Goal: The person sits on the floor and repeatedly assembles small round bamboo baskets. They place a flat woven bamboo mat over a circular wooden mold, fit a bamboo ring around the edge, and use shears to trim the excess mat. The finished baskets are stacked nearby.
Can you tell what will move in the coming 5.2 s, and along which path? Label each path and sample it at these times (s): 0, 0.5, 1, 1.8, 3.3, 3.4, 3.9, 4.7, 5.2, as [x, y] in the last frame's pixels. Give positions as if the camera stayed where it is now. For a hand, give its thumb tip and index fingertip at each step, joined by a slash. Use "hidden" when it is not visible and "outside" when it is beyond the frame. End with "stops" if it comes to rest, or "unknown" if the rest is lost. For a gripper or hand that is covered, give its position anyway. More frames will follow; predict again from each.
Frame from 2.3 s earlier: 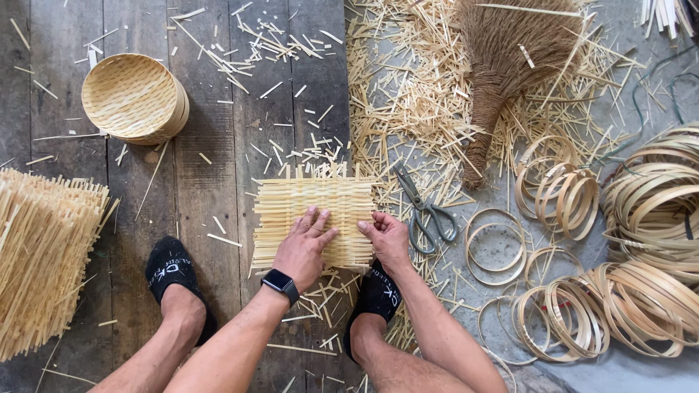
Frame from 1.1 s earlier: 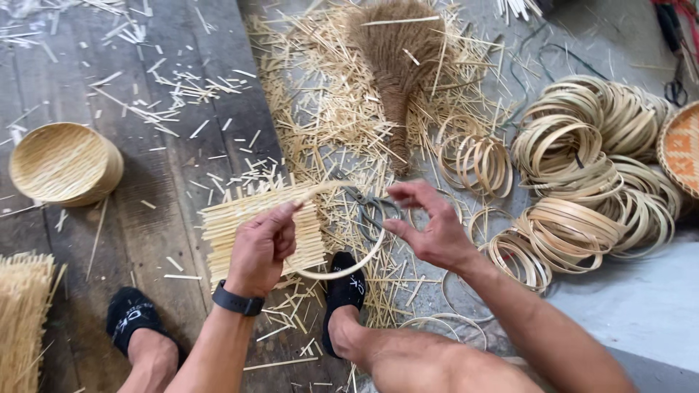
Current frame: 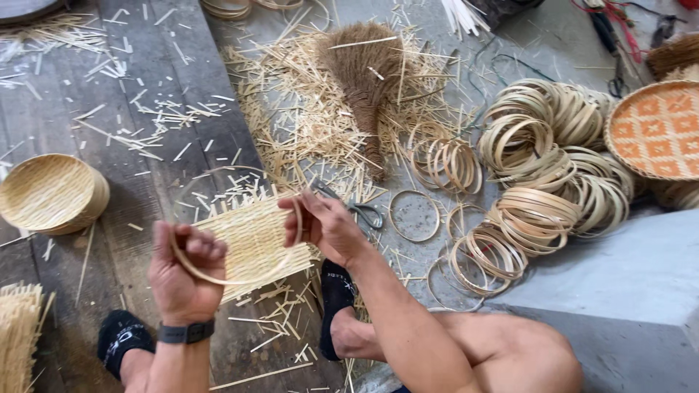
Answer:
woven bamboo mat: [253, 240] [253, 240] [253, 240] [253, 240] [252, 221] [252, 221] [233, 217] [247, 228] [252, 235]
thin bamboo ring: [235, 226] [275, 263] [265, 244] [265, 249] [277, 246] [276, 247] [268, 251] [270, 256] [270, 260]
left hand: [149, 222]/[181, 234] [225, 227]/[222, 249] [213, 238]/[212, 239] [224, 252]/[221, 248] [258, 210]/[257, 207] [256, 209]/[254, 207] [244, 211]/[241, 199] [249, 211]/[247, 220] [250, 216]/[250, 226]
right hand: [309, 192]/[284, 208] [300, 208]/[311, 235] [295, 226]/[298, 223] [293, 231]/[295, 226] [257, 280]/[248, 224] [260, 283]/[252, 230] [259, 214]/[253, 202] [259, 209]/[258, 211] [268, 210]/[275, 234]

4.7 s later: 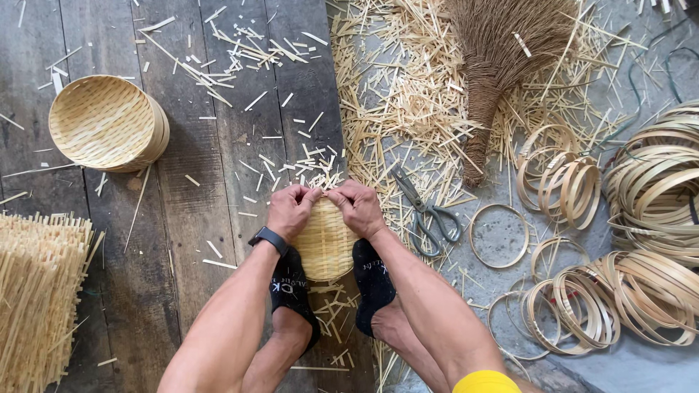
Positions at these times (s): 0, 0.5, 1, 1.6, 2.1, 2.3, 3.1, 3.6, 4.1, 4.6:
woven bamboo mat: [325, 237] [324, 238] [339, 222] [308, 249] [317, 240] [319, 236] [328, 228] [332, 230] [333, 238] [329, 249]
thin bamboo ring: [325, 238] [324, 239] [338, 222] [322, 260] [328, 254] [329, 252] [332, 250] [332, 252] [331, 250] [327, 252]
metal shears: [424, 212] [424, 212] [424, 212] [423, 221] [417, 250] [377, 279] [396, 238] [397, 240] [386, 234] [388, 233]
round wooden mold: hidden hidden [331, 228] [325, 257] [332, 254] [330, 251] [333, 249] [335, 252] [331, 249] [328, 250]
left hand: [318, 190]/[312, 198] [316, 194]/[313, 204] [337, 232]/[327, 221] [355, 265]/[306, 230] [348, 274]/[331, 220] [355, 266]/[329, 223] [346, 270]/[346, 228] [341, 275]/[357, 233] [357, 262]/[333, 225] [345, 275]/[338, 233]
right hand: [331, 195]/[329, 195] [338, 192]/[338, 218] [464, 188]/[467, 199] [429, 253]/[444, 230] [399, 276]/[408, 276] [369, 293]/[374, 296] [415, 240]/[421, 238] [404, 255]/[424, 241] [399, 248]/[414, 235] [393, 251]/[413, 233]

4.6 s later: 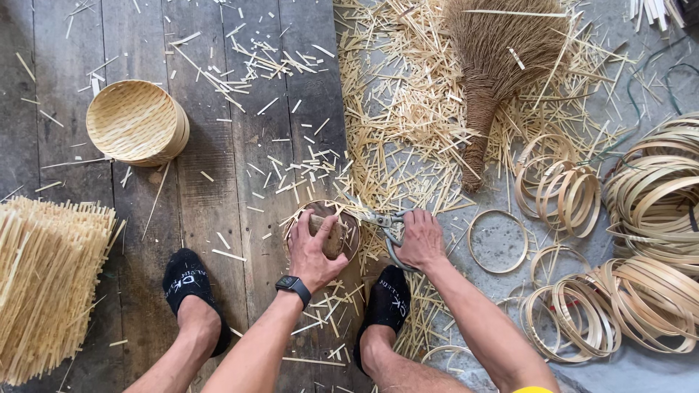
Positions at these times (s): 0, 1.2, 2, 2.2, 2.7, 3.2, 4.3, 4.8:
woven bamboo mat: [325, 231] [318, 236] [320, 231] [318, 233] [315, 236] [317, 241] [320, 246] [333, 251]
thin bamboo ring: [324, 236] [321, 240] [323, 235] [320, 238] [315, 240] [318, 244] [320, 246] [333, 250]
metal shears: [384, 223] [377, 225] [379, 224] [380, 227] [378, 227] [380, 228] [388, 213] [416, 208]
round wooden mold: [325, 234] [323, 240] [326, 236] [323, 239] [318, 239] [320, 243] [322, 246] [331, 254]
left hand: [341, 258]/[335, 218] [334, 273]/[347, 238] [337, 263]/[330, 217] [329, 268]/[331, 219] [340, 263]/[327, 219] [333, 272]/[341, 238] [326, 280]/[346, 248] [320, 210]/[316, 215]
right hand: [390, 241]/[409, 224] [397, 234]/[405, 229] [390, 232]/[402, 221] [396, 227]/[403, 224] [397, 228]/[402, 226] [394, 231]/[404, 225] [402, 225]/[412, 222] [358, 238]/[362, 230]

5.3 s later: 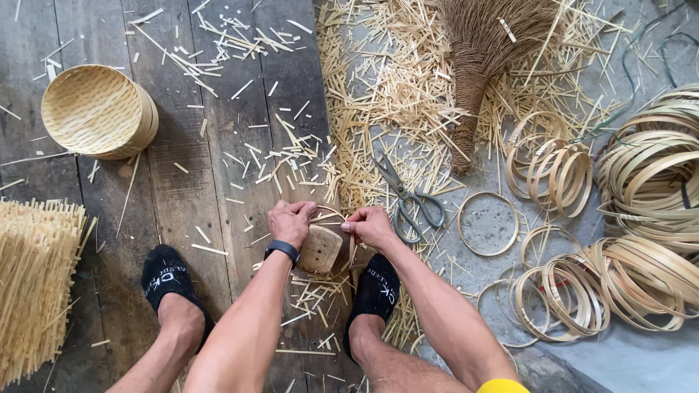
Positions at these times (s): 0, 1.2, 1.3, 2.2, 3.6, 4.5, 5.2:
woven bamboo mat: [321, 242] [313, 248] [314, 246] [333, 226] [127, 113] [96, 97] [96, 97]
thin bamboo ring: [321, 242] [313, 248] [314, 246] [333, 226] [127, 113] [96, 97] [96, 97]
round wooden mold: [320, 247] [314, 249] [316, 247] [342, 259] [343, 282] [335, 278] [301, 247]
left hand: [314, 206]/[307, 203] [293, 269]/[304, 265] [296, 269]/[306, 264] [317, 234]/[317, 225] [130, 167]/[142, 153] [187, 174]/[174, 152] [11, 259]/outside
right hand: [343, 227]/[348, 226] [345, 256]/[344, 258] [346, 254]/[344, 257] [333, 259]/[343, 241] [367, 284]/[359, 260] [362, 279]/[352, 253] [352, 256]/[343, 262]

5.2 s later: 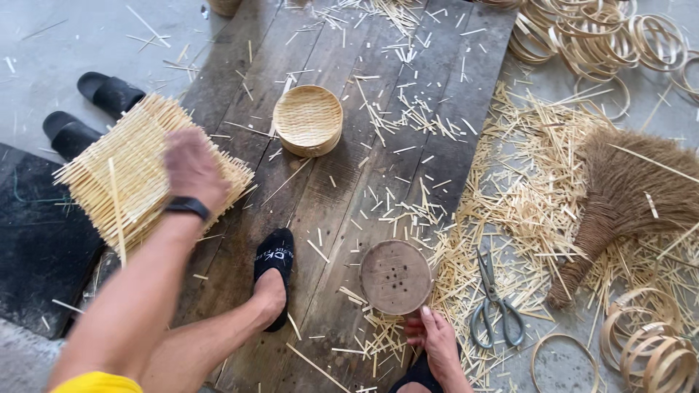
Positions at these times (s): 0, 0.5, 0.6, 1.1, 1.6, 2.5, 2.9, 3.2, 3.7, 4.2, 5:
woven bamboo mat: [137, 175] [184, 172] [190, 177] [183, 164] [352, 200] [395, 268] [399, 266] [402, 262] [403, 259] [425, 260] [428, 271]
thin bamboo ring: [565, 366] [565, 366] [565, 366] [565, 366] [565, 366] [565, 366] [565, 366] [565, 366] [565, 366] [590, 352] [450, 374]
long bamboo strip: [117, 211] [140, 202] [171, 196] [163, 221] [304, 251] stops
left hand: [226, 180]/[198, 144] [204, 198]/[202, 188] [219, 219]/[216, 196] [205, 218]/[192, 188] [334, 249]/[344, 240] [365, 258]/[360, 247] [387, 303]/[415, 271] [385, 301]/[414, 269] [388, 292]/[418, 267] [438, 292]/[443, 257] [454, 255]/[452, 302]
right hand: [426, 310]/[413, 313] [419, 312]/[409, 310] [418, 312]/[408, 310] [420, 310]/[410, 307] [449, 291]/[423, 286] [430, 280]/[433, 277] [432, 279]/[435, 274] [434, 277]/[437, 271] [454, 278]/[459, 275] [563, 364]/[564, 362] [452, 315]/[459, 301]

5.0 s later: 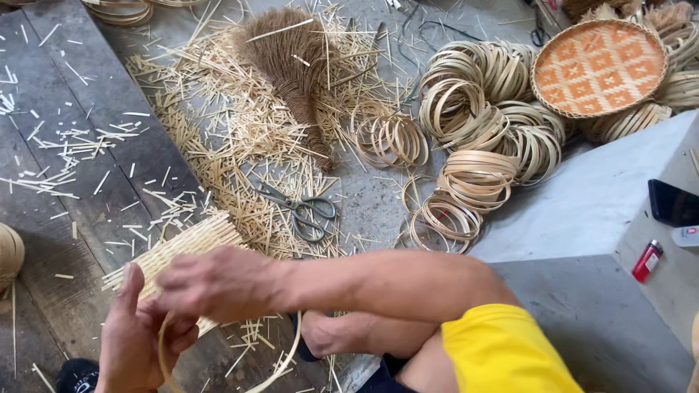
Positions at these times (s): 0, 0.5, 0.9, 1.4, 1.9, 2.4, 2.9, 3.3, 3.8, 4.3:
woven bamboo mat: [180, 267] [180, 267] [180, 267] [180, 267] [180, 267] [180, 267] [180, 267] [180, 267] [186, 260] [195, 251]
thin bamboo ring: [229, 344] [220, 329] [190, 294] [197, 291] [197, 278] [201, 277] [209, 274] [213, 274] [205, 278] [205, 268]
left hand: [137, 265]/[178, 296] [120, 285]/[164, 303] [110, 274]/[129, 285] [127, 266]/[132, 293] [156, 292]/[150, 292] [169, 292]/[160, 290] [173, 290]/[165, 289] [175, 289]/[168, 289] [191, 242]/[191, 236] [188, 237]/[187, 235]
right hand: [171, 313]/[167, 296] [158, 309]/[167, 278] [220, 221]/[214, 245] [221, 225]/[230, 253] [232, 252]/[237, 246] [236, 249]/[236, 244] [239, 247]/[241, 240] [244, 245]/[246, 239] [220, 315]/[194, 261] [214, 304]/[196, 269]

